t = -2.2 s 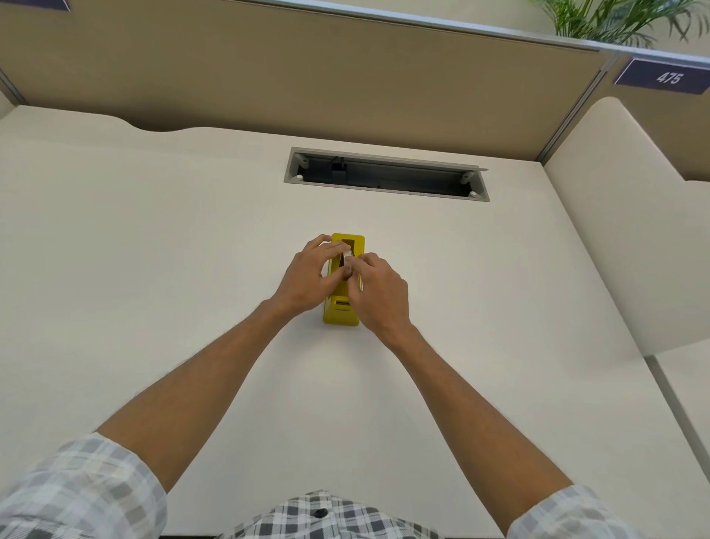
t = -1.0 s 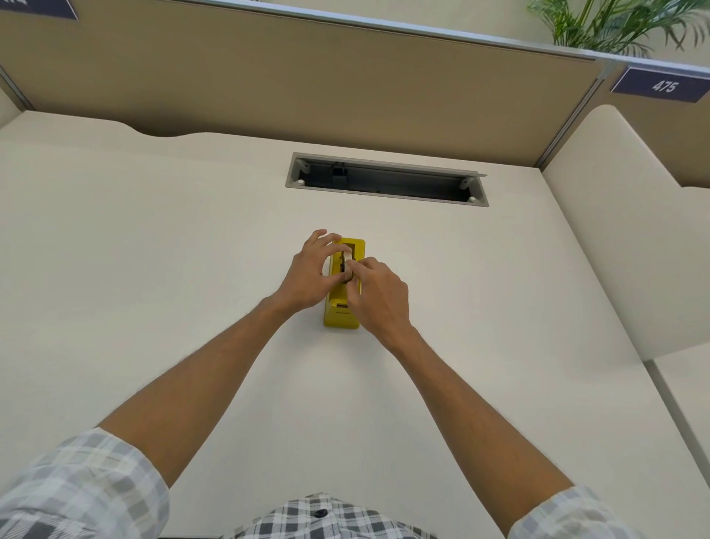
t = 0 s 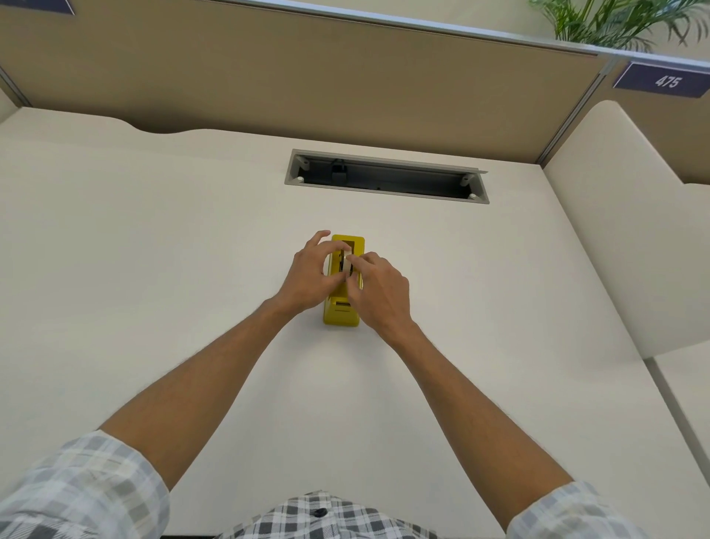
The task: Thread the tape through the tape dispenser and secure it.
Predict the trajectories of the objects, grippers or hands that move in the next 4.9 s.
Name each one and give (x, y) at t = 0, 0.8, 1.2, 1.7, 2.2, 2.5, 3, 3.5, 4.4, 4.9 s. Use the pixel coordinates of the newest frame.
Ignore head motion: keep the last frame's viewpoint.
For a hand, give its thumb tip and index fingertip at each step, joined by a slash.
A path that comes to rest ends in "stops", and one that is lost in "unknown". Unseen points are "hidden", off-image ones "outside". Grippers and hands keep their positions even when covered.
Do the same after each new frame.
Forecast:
left hand: (351, 267)/(350, 247) (352, 269)/(347, 234) (350, 268)/(346, 226) (350, 268)/(346, 224) (350, 272)/(355, 250) (351, 270)/(353, 246) (335, 284)/(348, 247) (336, 281)/(345, 241) (345, 274)/(348, 244) (349, 265)/(352, 263)
right hand: (354, 268)/(350, 256) (354, 260)/(352, 253) (355, 254)/(351, 251) (353, 250)/(347, 251) (355, 252)/(353, 257) (354, 258)/(352, 263) (354, 263)/(352, 271) (354, 264)/(354, 271) (359, 266)/(358, 270) (354, 262)/(359, 258)

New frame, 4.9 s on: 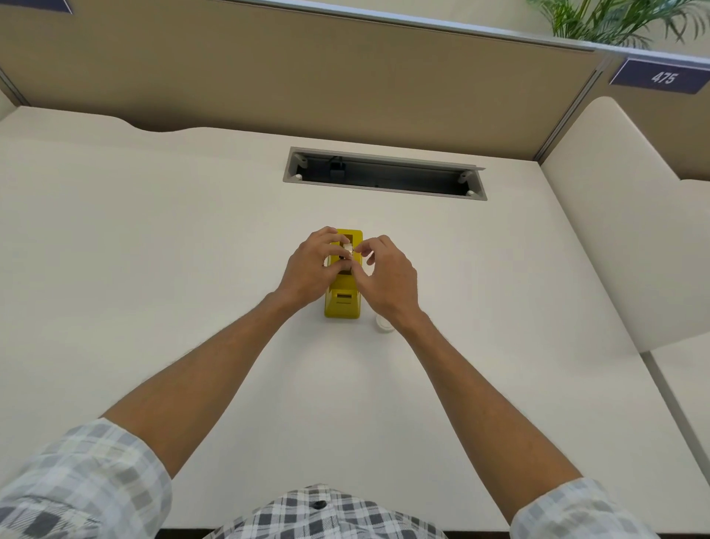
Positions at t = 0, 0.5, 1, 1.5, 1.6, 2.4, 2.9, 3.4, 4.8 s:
left hand: (348, 261)/(351, 259) (345, 261)/(351, 258) (350, 265)/(349, 247) (344, 269)/(349, 242) (339, 271)/(347, 239) (339, 272)/(338, 237) stops
right hand: (352, 257)/(357, 253) (351, 257)/(347, 253) (355, 253)/(353, 255) (352, 259)/(350, 262) (351, 260)/(350, 261) (351, 267)/(348, 269) (352, 276)/(350, 277) (351, 284)/(351, 286) (350, 311)/(348, 311)

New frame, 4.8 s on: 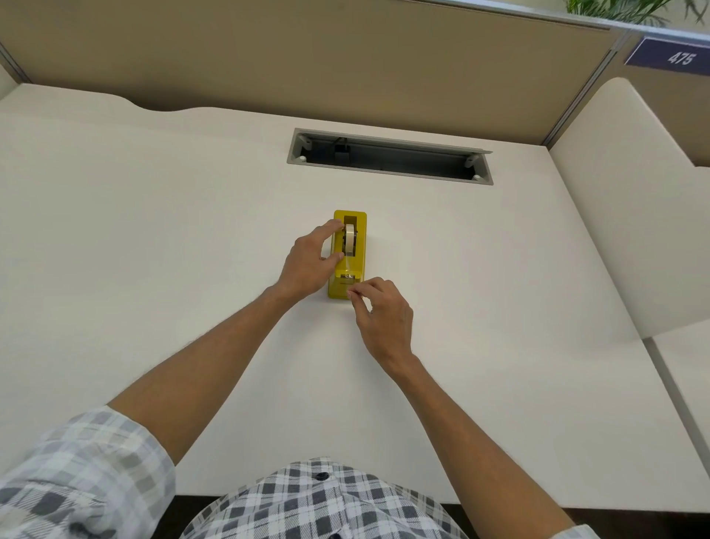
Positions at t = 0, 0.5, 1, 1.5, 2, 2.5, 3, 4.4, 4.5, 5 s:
left hand: (343, 252)/(341, 222) (336, 273)/(338, 266) (345, 265)/(346, 266) (338, 281)/(346, 269) (339, 282)/(345, 270) (342, 282)/(345, 270) (343, 281)/(342, 272) (347, 291)/(340, 273) stops
right hand: (353, 292)/(351, 291) (352, 290)/(352, 290) (352, 292)/(351, 290) (353, 290)/(351, 289) (350, 292)/(349, 291) (350, 293)/(350, 292) (352, 294)/(352, 291) (350, 283)/(359, 273) stops

